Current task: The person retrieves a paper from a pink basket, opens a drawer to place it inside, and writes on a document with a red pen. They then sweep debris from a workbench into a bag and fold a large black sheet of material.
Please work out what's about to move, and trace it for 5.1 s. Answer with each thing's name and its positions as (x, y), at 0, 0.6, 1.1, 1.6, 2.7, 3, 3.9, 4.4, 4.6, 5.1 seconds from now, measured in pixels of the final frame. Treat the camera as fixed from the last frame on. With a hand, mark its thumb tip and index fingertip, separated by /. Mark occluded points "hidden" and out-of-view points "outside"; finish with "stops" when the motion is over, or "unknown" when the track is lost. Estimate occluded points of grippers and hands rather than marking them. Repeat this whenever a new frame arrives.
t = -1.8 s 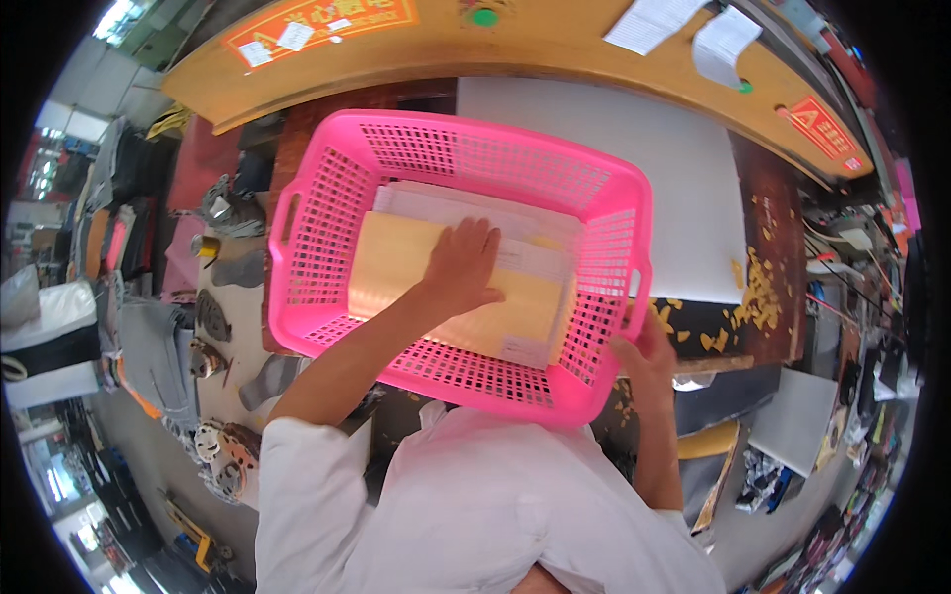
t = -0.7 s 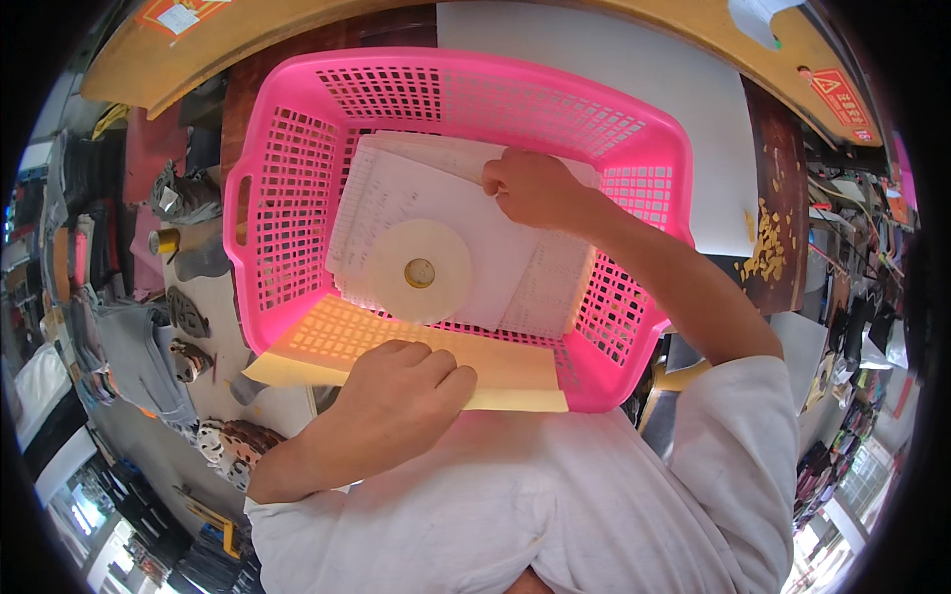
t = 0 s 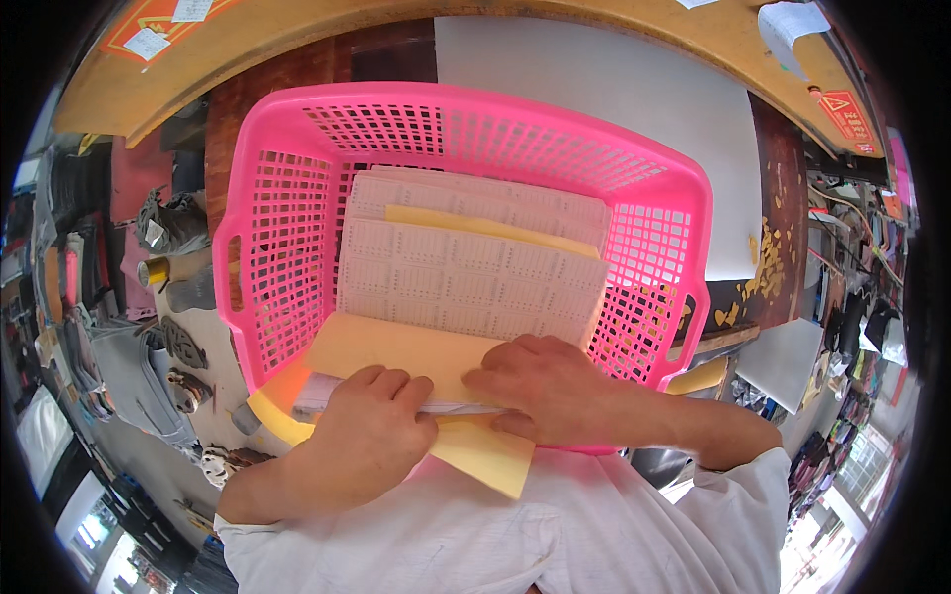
pink plastic basket: (465, 263) (465, 263) (465, 263) (465, 263) (396, 183) (362, 228) (311, 399) stops
yellow paper sheet: (446, 443) (428, 446) (451, 381) (323, 290) (323, 290) (323, 290) hidden hidden hidden hidden
stack of white printed papers: (453, 364) (438, 385) (462, 287) (547, 274) (547, 274) hidden hidden hidden hidden hidden
white lined paper slip: hidden hidden hidden hidden hidden hidden (365, 445) (360, 440) (362, 441) (379, 481)
left hand: (404, 444)/(399, 435) (392, 443)/(393, 426) (402, 387)/(404, 380) (431, 250)/(442, 203) (371, 470)/(376, 462) (361, 458)/(364, 448) (396, 460)/(395, 455) (410, 465)/(414, 455) (447, 464)/(451, 457) (419, 499)/(422, 485)
right hand: (508, 420)/(493, 387) (518, 413)/(496, 389) (532, 259)/(528, 222) (611, 201)/(618, 153) (654, 205)/(663, 168) (436, 311)/(441, 294) (333, 454)/(327, 443) (358, 448)/(346, 432) (358, 446)/(352, 436) (378, 485)/(384, 482)

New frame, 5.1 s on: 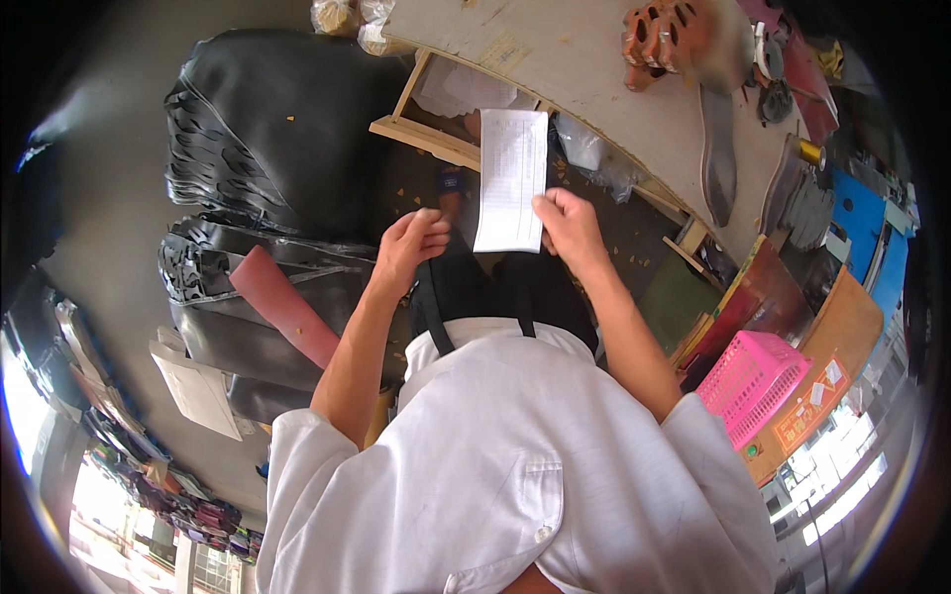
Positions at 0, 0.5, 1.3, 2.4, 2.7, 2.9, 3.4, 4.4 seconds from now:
white lined paper slip: (511, 180) (559, 215) (565, 217) (563, 216) (560, 219) (556, 221) (550, 223) (550, 230)
left hand: (427, 213)/(438, 215) (542, 206)/(544, 214) (548, 203)/(550, 219) (546, 204)/(543, 220) (545, 203)/(545, 217) (541, 203)/(544, 214) (536, 206)/(541, 217) (538, 212)/(541, 221)
right hand: (535, 198)/(536, 214) (592, 234)/(586, 243) (596, 222)/(587, 225) (598, 198)/(591, 200) (593, 201)/(586, 199) (591, 205)/(583, 201) (582, 229)/(574, 213) (580, 240)/(574, 227)

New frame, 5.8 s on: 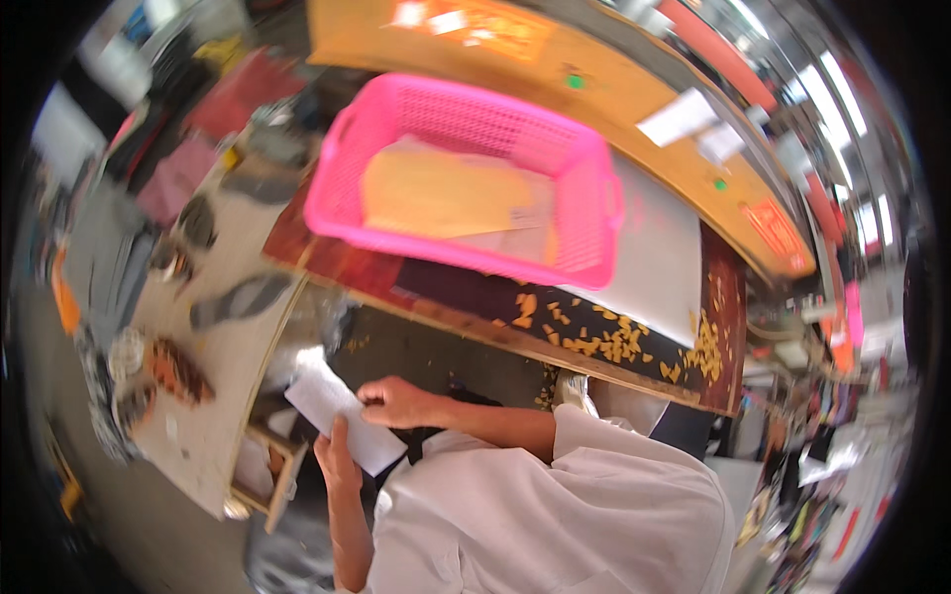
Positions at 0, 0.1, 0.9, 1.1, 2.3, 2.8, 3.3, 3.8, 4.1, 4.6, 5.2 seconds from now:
white lined paper slip: (343, 417) (364, 399) (373, 385) (312, 423) (527, 391) (620, 336) (602, 319) (633, 317) (638, 319) (639, 317) (631, 318)
red pen: (191, 279) (191, 279) (191, 279) (191, 279) (573, 322) (751, 207) (712, 186) (729, 191) stops
left hand: (340, 414)/(348, 408) (356, 397)/(363, 391) (364, 380)/(377, 383) (302, 424)/(318, 420) (520, 383)/(528, 374) (622, 332)/(617, 327) (609, 320)/(600, 315) (635, 316)/(631, 310) (638, 316)/(635, 310) (641, 313)/(634, 311) (634, 316)/(625, 313)
right hand: (367, 413)/(363, 408) (390, 400)/(385, 396) (438, 351)/(432, 355) (303, 331)/(308, 334) (556, 346)/(543, 339) (713, 182)/(719, 186) (690, 163)/(693, 163) (711, 167)/(714, 167) stops

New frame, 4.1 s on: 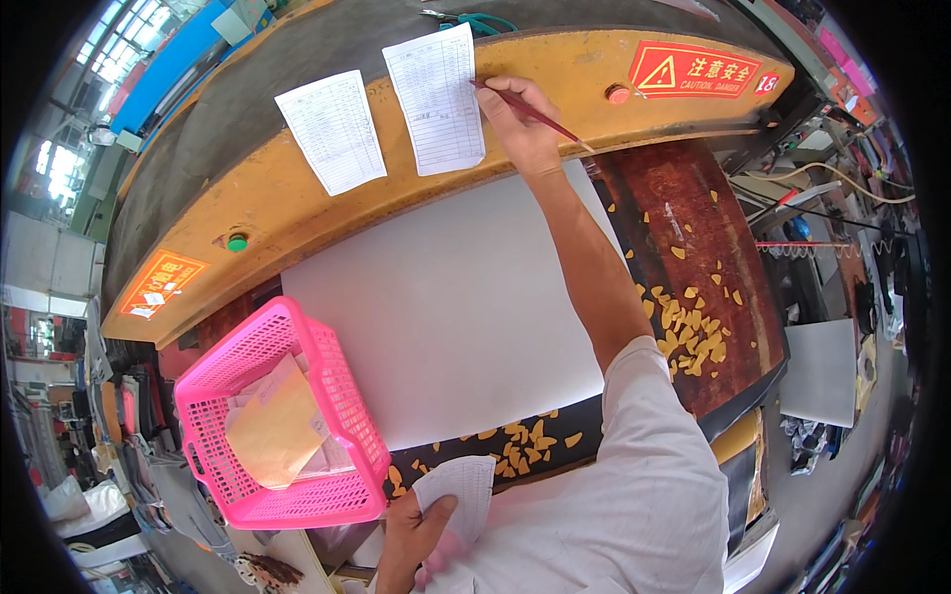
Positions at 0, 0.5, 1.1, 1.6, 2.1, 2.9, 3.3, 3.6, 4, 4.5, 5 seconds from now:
white lined paper slip: (456, 497) (460, 491) (458, 488) (456, 488) (458, 488) (457, 487) (456, 494) (458, 507) (435, 538) (407, 553) (408, 520)
red pen: (532, 113) (537, 113) (530, 105) (534, 105) (530, 103) (568, 137) (546, 200) (529, 339) (513, 389) (489, 470) (503, 401)
left hand: (451, 498)/(455, 480) (455, 492)/(459, 477) (453, 492)/(455, 477) (453, 491)/(455, 477) (456, 490)/(457, 476) (454, 491)/(456, 476) (451, 498)/(453, 479) (453, 511)/(455, 492) (433, 542)/(437, 527) (404, 557)/(409, 545) (407, 526)/(412, 517)
right hand: (480, 95)/(488, 85) (484, 96)/(490, 87) (483, 86)/(488, 80) (486, 84)/(488, 81) (480, 84)/(485, 79) (509, 115)/(509, 116) (520, 216)/(512, 244) (501, 338)/(494, 357) (490, 371)/(476, 390) (456, 450)/(451, 458) (469, 406)/(458, 414)

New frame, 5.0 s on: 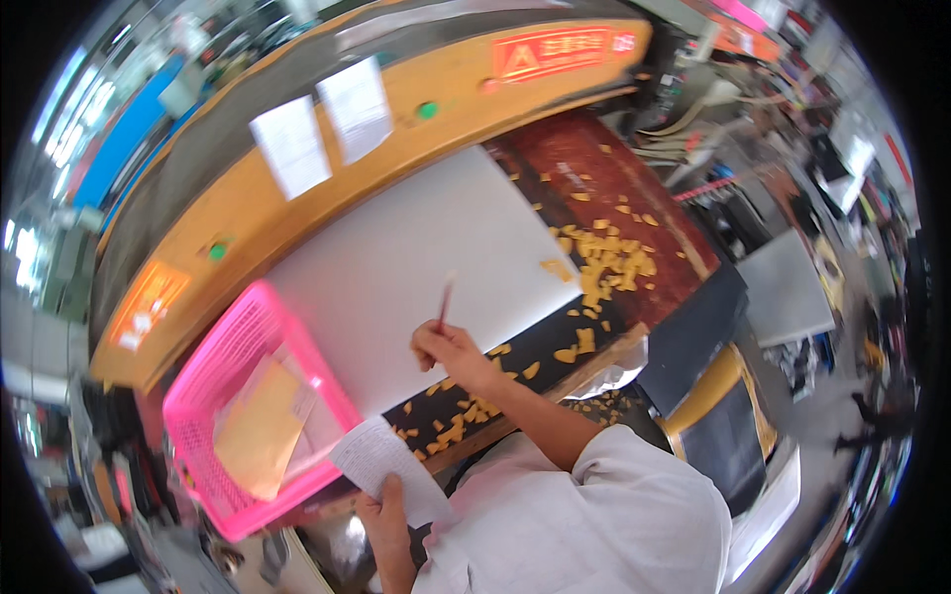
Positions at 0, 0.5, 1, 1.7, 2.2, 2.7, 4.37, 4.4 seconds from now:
white lined paper slip: (391, 471) (422, 405) (342, 515) (349, 581) (344, 593) outside (295, 555) (292, 549)
red pen: (443, 312) (496, 315) (370, 455) (220, 429) (232, 418) hidden hidden hidden
left hand: (390, 474)/(396, 470) (423, 408)/(421, 408) (334, 518)/(347, 509) (343, 585)/(352, 574) outside/(345, 586) outside (293, 560)/(297, 551) (288, 553)/(292, 543)
right hand: (420, 333)/(413, 346) (491, 335)/(478, 343) (374, 479)/(369, 476) (235, 443)/(236, 434) (240, 425)/(245, 413) (298, 566)/(297, 560) (327, 462)/(310, 439) (337, 463)/(323, 440)

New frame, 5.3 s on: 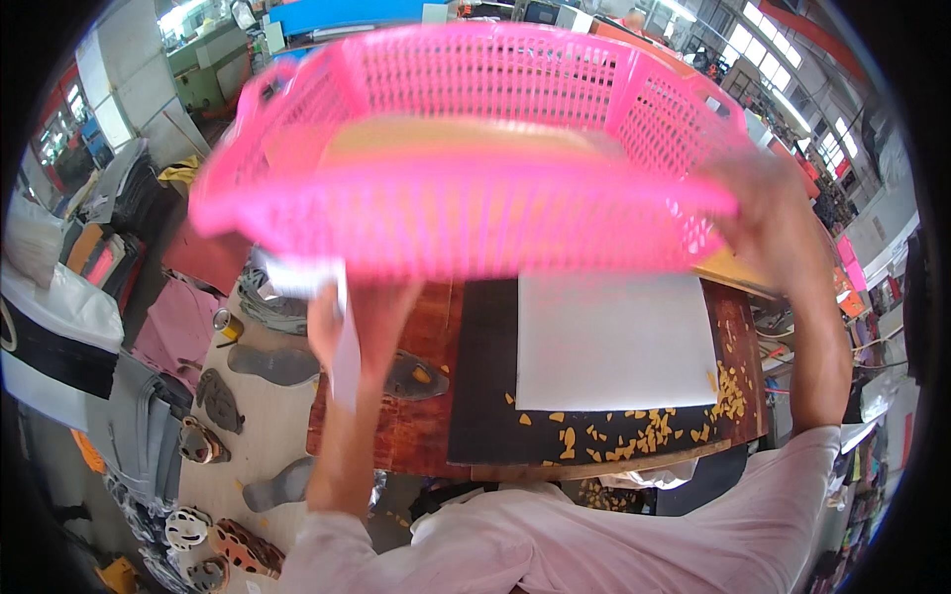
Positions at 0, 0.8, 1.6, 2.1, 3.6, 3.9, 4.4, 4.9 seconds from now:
pink plastic basket: (468, 156) hidden (583, 119) stops
wooden drawer: outside outside outside outside (346, 576) hidden hidden hidden
white lined paper slip: (330, 309) (393, 507) outside (373, 586) hidden hidden hidden hidden
left hand: (332, 280)/(356, 243) (384, 506)/(389, 500) outside (357, 589)/(361, 584) (319, 591)/(340, 582) (397, 513)/(404, 511) (530, 425)/(528, 419) (565, 405)/(563, 379)

